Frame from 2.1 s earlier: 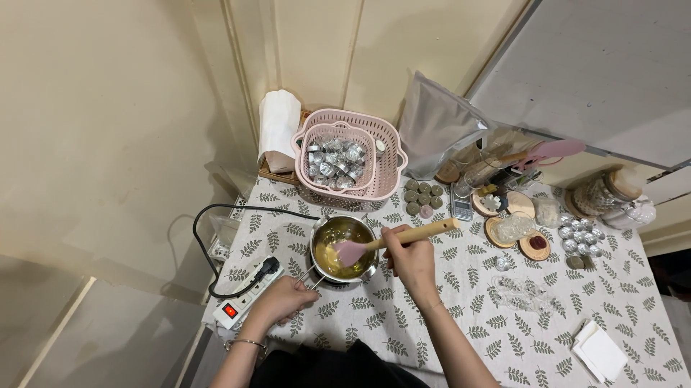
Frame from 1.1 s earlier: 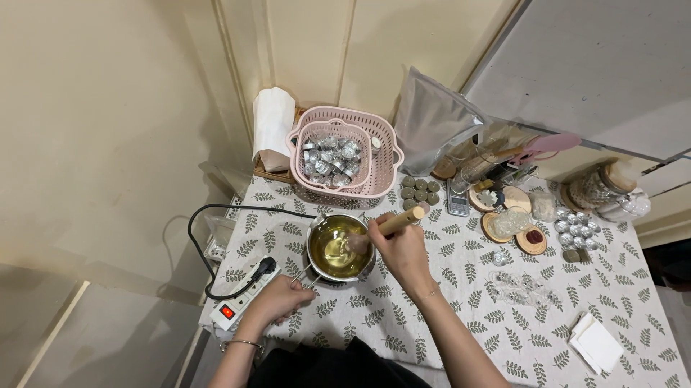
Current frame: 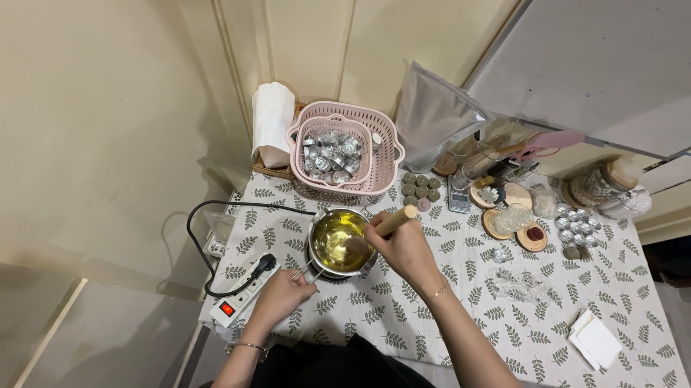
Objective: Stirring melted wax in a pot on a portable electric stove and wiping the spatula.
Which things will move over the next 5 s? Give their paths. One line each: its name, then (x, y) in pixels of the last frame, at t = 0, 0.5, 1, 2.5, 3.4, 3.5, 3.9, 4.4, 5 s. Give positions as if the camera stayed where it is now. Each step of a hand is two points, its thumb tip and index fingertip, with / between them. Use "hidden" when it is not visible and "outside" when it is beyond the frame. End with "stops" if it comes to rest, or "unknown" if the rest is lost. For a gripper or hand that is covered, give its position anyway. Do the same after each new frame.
pink silicone spatula with wooden handle: (379, 231) (369, 229) (374, 225) (370, 232) (368, 233) (368, 236) (371, 231) (369, 234) (366, 237)
right hand: (366, 227)/(370, 228) (356, 231)/(361, 232) (358, 225)/(362, 226) (356, 235)/(357, 234) (356, 238)/(359, 237) (352, 242)/(354, 239) (356, 235)/(359, 235) (355, 239)/(355, 236) (352, 243)/(354, 240)

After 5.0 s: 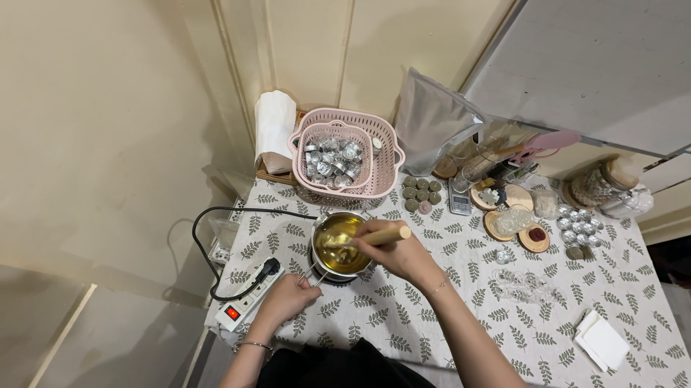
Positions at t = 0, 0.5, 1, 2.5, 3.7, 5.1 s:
pink silicone spatula with wooden handle: (368, 239) (371, 237) (368, 233) (412, 232) (413, 236) (337, 285)
left hand: (317, 293)/(306, 301) (317, 294)/(307, 302) (315, 295)/(306, 304) (320, 294)/(302, 295) (318, 290)/(304, 296) (328, 280)/(334, 298)
right hand: (354, 245)/(356, 242) (355, 242)/(356, 239) (353, 239)/(355, 235) (400, 227)/(402, 230) (403, 231)/(404, 232) (331, 310)/(332, 290)

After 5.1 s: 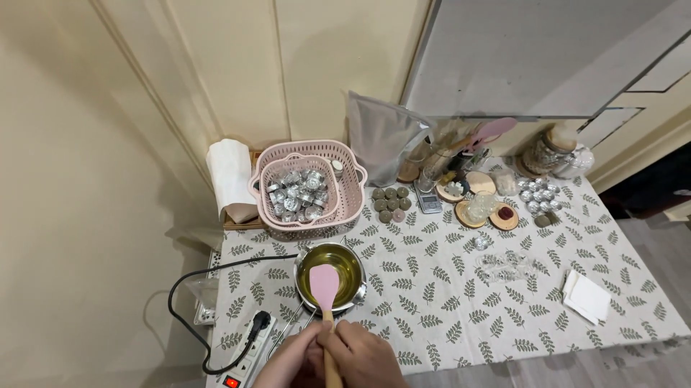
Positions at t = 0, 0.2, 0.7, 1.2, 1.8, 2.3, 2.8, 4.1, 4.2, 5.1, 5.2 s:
pink silicone spatula with wooden handle: (328, 323) (329, 328) (310, 319) (316, 328) (321, 340) (312, 333) (331, 337) (330, 336) (329, 340) (323, 344) (323, 342)
left hand: (319, 320)/(329, 336) (322, 321)/(335, 339) (306, 324)/(315, 339) (316, 319)/(328, 328) (321, 331)/(332, 337) (310, 335)/(321, 347) (330, 324)/(340, 338) (329, 320)/(341, 332) (328, 322)/(340, 336) (322, 331)/(335, 345) (323, 331)/(334, 344)
right hand: (328, 353)/(324, 332) (332, 373)/(317, 325) (436, 225)/(411, 216) (443, 204)/(419, 203) (474, 182)/(458, 183) (500, 155)/(495, 153) (471, 141)/(471, 139) (457, 143)/(456, 145) (455, 148)/(456, 145) (470, 150)/(477, 152) (472, 145)/(477, 150)

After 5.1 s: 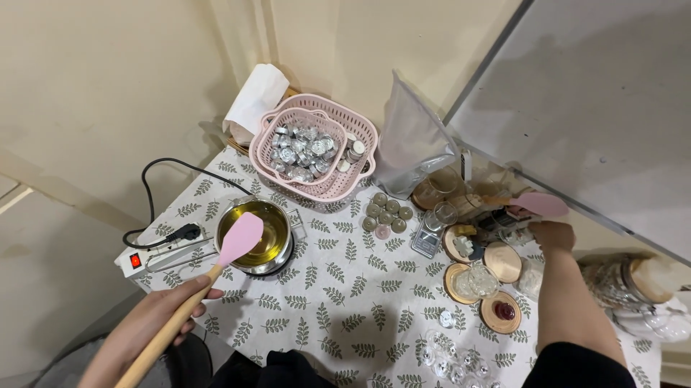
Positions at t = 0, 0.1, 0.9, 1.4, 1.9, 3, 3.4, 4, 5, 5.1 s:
left hand: (206, 276)/(216, 298) (207, 276)/(216, 297) (199, 284)/(207, 297) (201, 280)/(208, 296) (200, 284)/(208, 299) (191, 278)/(206, 294) stops
right hand: (529, 225)/(535, 233) (533, 221)/(536, 230) (538, 224)/(534, 229) (523, 238)/(529, 228) (625, 259)/(607, 248) (273, 241)/(275, 234) (260, 237)/(261, 231) (275, 238)/(276, 231) (276, 245)/(277, 240) (279, 244)/(281, 239)

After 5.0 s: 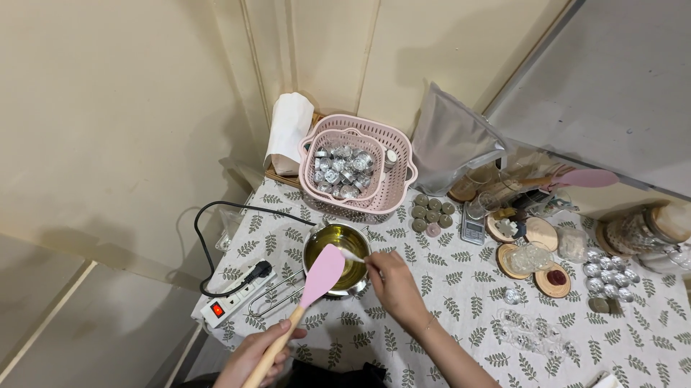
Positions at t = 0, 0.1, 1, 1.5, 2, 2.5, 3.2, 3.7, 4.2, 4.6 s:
pink silicone spatula with wooden handle: (295, 317) (294, 316) (312, 315) (306, 315) (306, 300) (307, 299) (303, 299) (303, 294) (308, 298) (300, 301)
small white plastic spoon: (353, 257) (357, 256) (360, 271) (344, 266) (351, 251) (342, 260) (347, 260) (360, 254) (351, 248) (364, 242)
left hand: (285, 323)/(303, 339) (284, 321)/(300, 336) (313, 338)/(306, 322) (306, 337)/(300, 319) (304, 318)/(303, 300) (306, 317)/(306, 301) (302, 317)/(303, 298) (296, 317)/(290, 299) (304, 319)/(297, 304) (296, 325)/(290, 313)
right hand: (369, 268)/(368, 264) (372, 267)/(371, 262) (379, 281)/(371, 273) (361, 274)/(355, 267) (366, 257)/(361, 252) (354, 268)/(352, 260) (361, 269)/(356, 260) (372, 261)/(371, 255) (359, 255)/(360, 250) (373, 250)/(375, 246)

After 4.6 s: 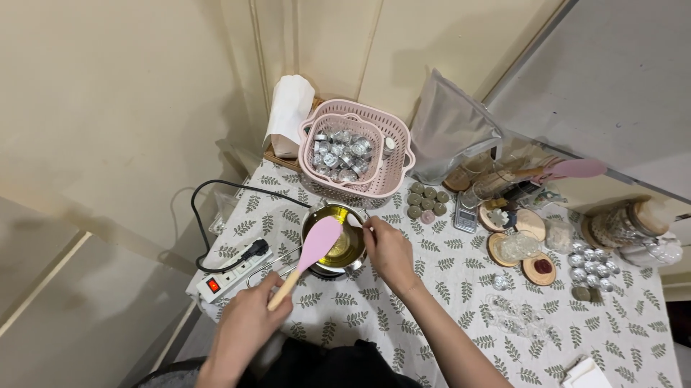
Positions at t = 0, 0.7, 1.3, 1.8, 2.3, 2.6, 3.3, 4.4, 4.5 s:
small white plastic spoon: (357, 223) (347, 239) (360, 234) (342, 247) (351, 247) (347, 248) (348, 243) (328, 239) (345, 227)
right hand: (366, 231)/(368, 227) (360, 247)/(360, 242) (374, 242)/(374, 237) (358, 255)/(356, 249) (364, 255)/(363, 252) (363, 256)/(361, 251) (358, 250)/(356, 247) (341, 249)/(341, 245) (353, 237)/(355, 236)

